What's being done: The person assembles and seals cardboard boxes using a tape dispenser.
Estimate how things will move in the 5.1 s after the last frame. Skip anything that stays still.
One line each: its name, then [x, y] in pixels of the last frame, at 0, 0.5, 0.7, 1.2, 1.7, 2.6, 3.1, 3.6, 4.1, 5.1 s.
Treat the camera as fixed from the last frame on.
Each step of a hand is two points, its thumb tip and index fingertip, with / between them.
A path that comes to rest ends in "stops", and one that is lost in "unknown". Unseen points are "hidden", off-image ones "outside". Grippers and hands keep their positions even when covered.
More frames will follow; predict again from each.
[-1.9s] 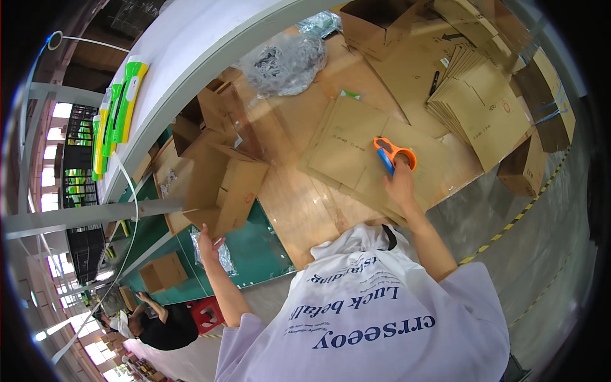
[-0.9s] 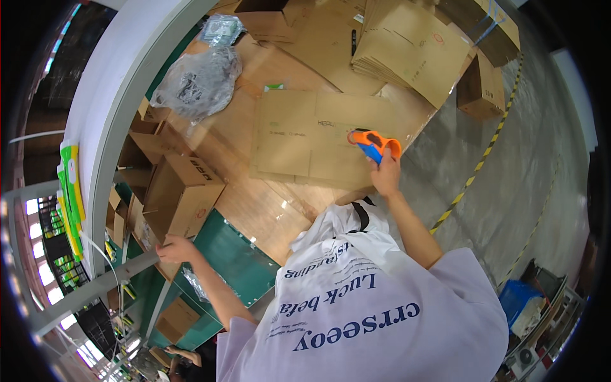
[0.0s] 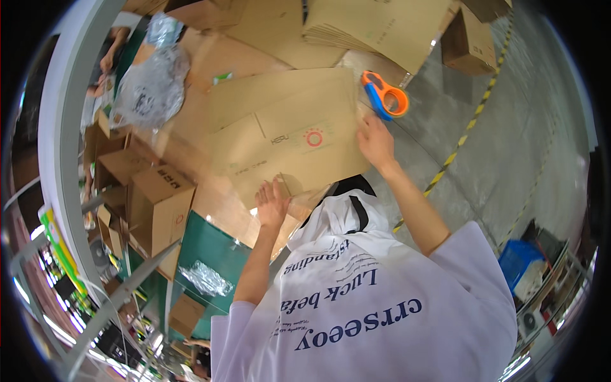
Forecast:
brown cardboard box with red logo: [288, 141] [299, 138] [299, 141] [265, 189] [269, 198] [248, 222] [252, 215] [227, 202] [240, 199] [256, 214]
left hand: [289, 198]/[274, 178] [287, 201]/[273, 191] [265, 209]/[253, 204] [213, 239]/[218, 240] [249, 267]/[249, 260] [235, 266]/[239, 278] [260, 295]/[248, 279] [257, 264]/[252, 270] [251, 267]/[241, 265] [245, 267]/[225, 273]
right hand: [360, 131]/[367, 121] [362, 127]/[368, 114] [363, 111]/[357, 100] [271, 202]/[266, 162] [224, 195]/[225, 143] [250, 239]/[219, 219] [240, 218]/[236, 214] [196, 205]/[194, 195] [225, 201]/[215, 184] [219, 233]/[220, 221]

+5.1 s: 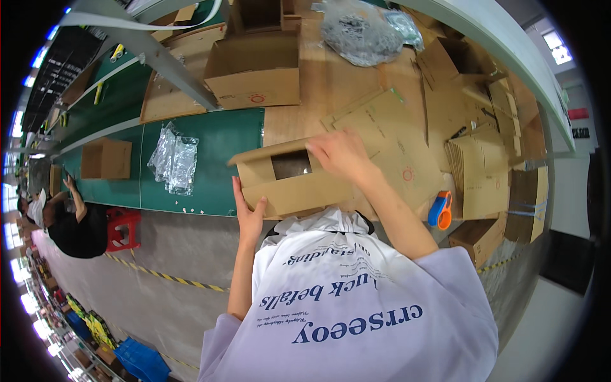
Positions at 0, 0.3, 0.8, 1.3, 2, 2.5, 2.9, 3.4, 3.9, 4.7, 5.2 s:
orange and blue tape dispenser: [440, 210] [440, 210] [440, 210] [440, 210] [445, 212] [442, 208] [448, 201] [294, 183] [281, 194] [293, 197] [274, 196]
brown cardboard box with red logo: [294, 175] [293, 177] [297, 174] [297, 183] [305, 177] [303, 178] [304, 180] [306, 188] [300, 196] stops
left hand: [262, 195]/[233, 177] [257, 189]/[237, 169] [251, 183]/[251, 169] [257, 185]/[255, 171] [273, 184]/[286, 169] [281, 182]/[284, 168] [286, 185]/[293, 174] [272, 176]/[273, 151] [265, 185]/[249, 150] [250, 185]/[265, 189] [224, 184]/[231, 182]
right hand: [314, 152]/[316, 147] [321, 169]/[326, 144] [337, 163]/[350, 142] [340, 175]/[355, 152] [427, 200]/[431, 208] [435, 206]/[444, 213] [437, 202]/[441, 204] [307, 196]/[308, 193] [287, 202]/[286, 200] [308, 207]/[304, 202] [270, 205]/[277, 206]

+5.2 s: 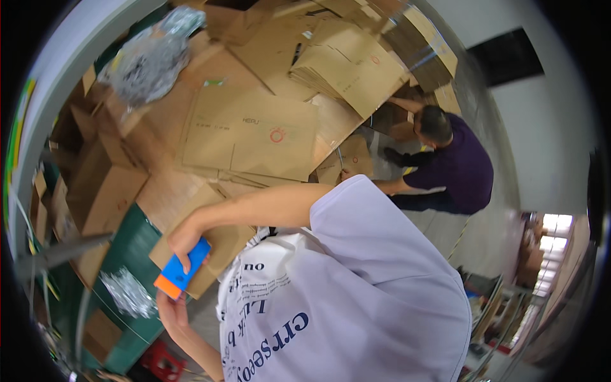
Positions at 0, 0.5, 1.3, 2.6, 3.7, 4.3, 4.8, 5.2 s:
left hand: [160, 284]/[165, 276] [158, 281]/[157, 273] [159, 280]/[158, 271] [161, 276]/[160, 268] [159, 292]/[163, 296] [173, 271]/[176, 277] [177, 266]/[181, 272] [187, 258]/[192, 260]
right hand: [190, 275]/[197, 267] [181, 271]/[188, 269] [183, 276]/[193, 265] [184, 274]/[195, 264] [209, 249]/[212, 239] [211, 251]/[218, 238] stops

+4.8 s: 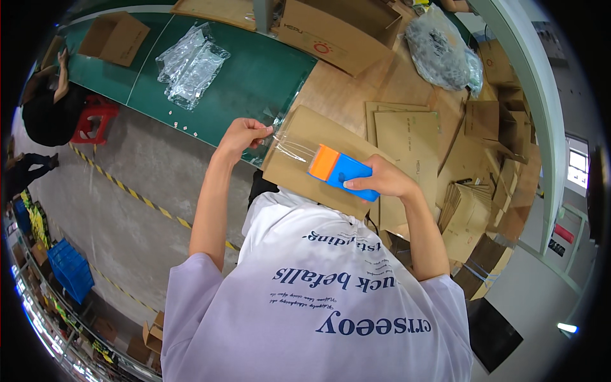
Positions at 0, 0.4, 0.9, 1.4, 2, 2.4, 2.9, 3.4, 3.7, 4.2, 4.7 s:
orange and blue tape dispenser: [342, 173] [341, 173] [343, 173] [344, 173] [347, 173] [393, 204] [409, 212] [411, 211] [399, 206] [396, 197] [420, 188]
brown cardboard box with red logo: [323, 162] [323, 162] [323, 162] [321, 162] [329, 164] [332, 166] stops
left hand: [272, 128]/[265, 134] [281, 136]/[278, 142] [252, 122]/[254, 123] [264, 126]/[280, 127] [267, 160]/[305, 116] [264, 157]/[301, 114] [262, 157]/[302, 112] [259, 158]/[298, 112] [259, 157]/[298, 112] [261, 165]/[297, 121] [268, 161]/[294, 108]
right hand: [347, 185]/[355, 186] [346, 184]/[351, 186] [344, 184]/[345, 180] [342, 184]/[350, 184] [343, 181]/[345, 181] [395, 212]/[397, 211] [410, 220]/[410, 219] [412, 218]/[411, 215] [395, 211]/[401, 211] [384, 197]/[394, 192] [407, 192]/[414, 195]

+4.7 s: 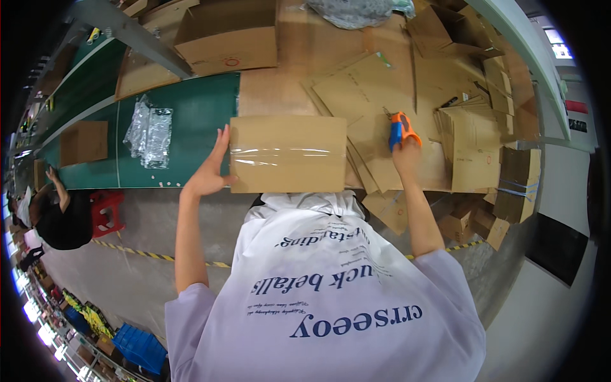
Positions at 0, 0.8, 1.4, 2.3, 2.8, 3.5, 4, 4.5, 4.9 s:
brown cardboard box with red logo: [288, 155] [282, 152] [271, 149] [279, 152] [276, 154] [274, 151] [272, 149] [273, 147] [283, 136]
left hand: [232, 180]/[227, 126] [230, 134]/[242, 136] [220, 144]/[226, 137] [222, 150]/[229, 147] [224, 148]/[233, 144] [222, 155]/[234, 149] [215, 152]/[233, 145] [235, 140]/[246, 137] [229, 115]/[244, 104]
right hand: [393, 142]/[402, 143] [343, 117]/[330, 122] [334, 122]/[333, 121] [250, 165]/[246, 145] [275, 165]/[256, 155] [290, 165]/[269, 157] [278, 165]/[267, 158] [340, 135]/[331, 142] [332, 122]/[320, 113]

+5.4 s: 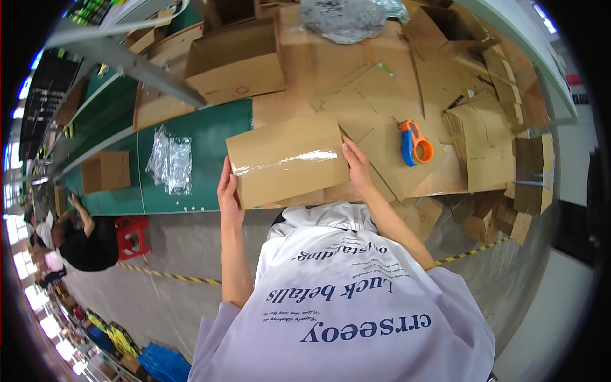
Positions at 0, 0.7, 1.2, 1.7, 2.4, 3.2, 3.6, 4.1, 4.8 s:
brown cardboard box with red logo: [287, 160] [287, 168] [288, 165] [299, 149] [303, 167] [332, 159] [338, 162] [251, 162] [228, 129]
left hand: [231, 173]/[229, 157] [240, 171]/[245, 179] [234, 168]/[243, 181] [230, 177]/[231, 166] [244, 165]/[253, 165] [277, 192]/[282, 163] [272, 178]/[272, 154] [188, 179]/[197, 168] [198, 166]/[181, 160]
right hand: [345, 145]/[339, 137] [343, 147]/[335, 155] [348, 143]/[340, 153] [374, 154]/[363, 143] [374, 139]/[357, 145] [365, 159]/[351, 160] [365, 158]/[353, 158] [307, 134]/[298, 140] [382, 158]/[383, 156]

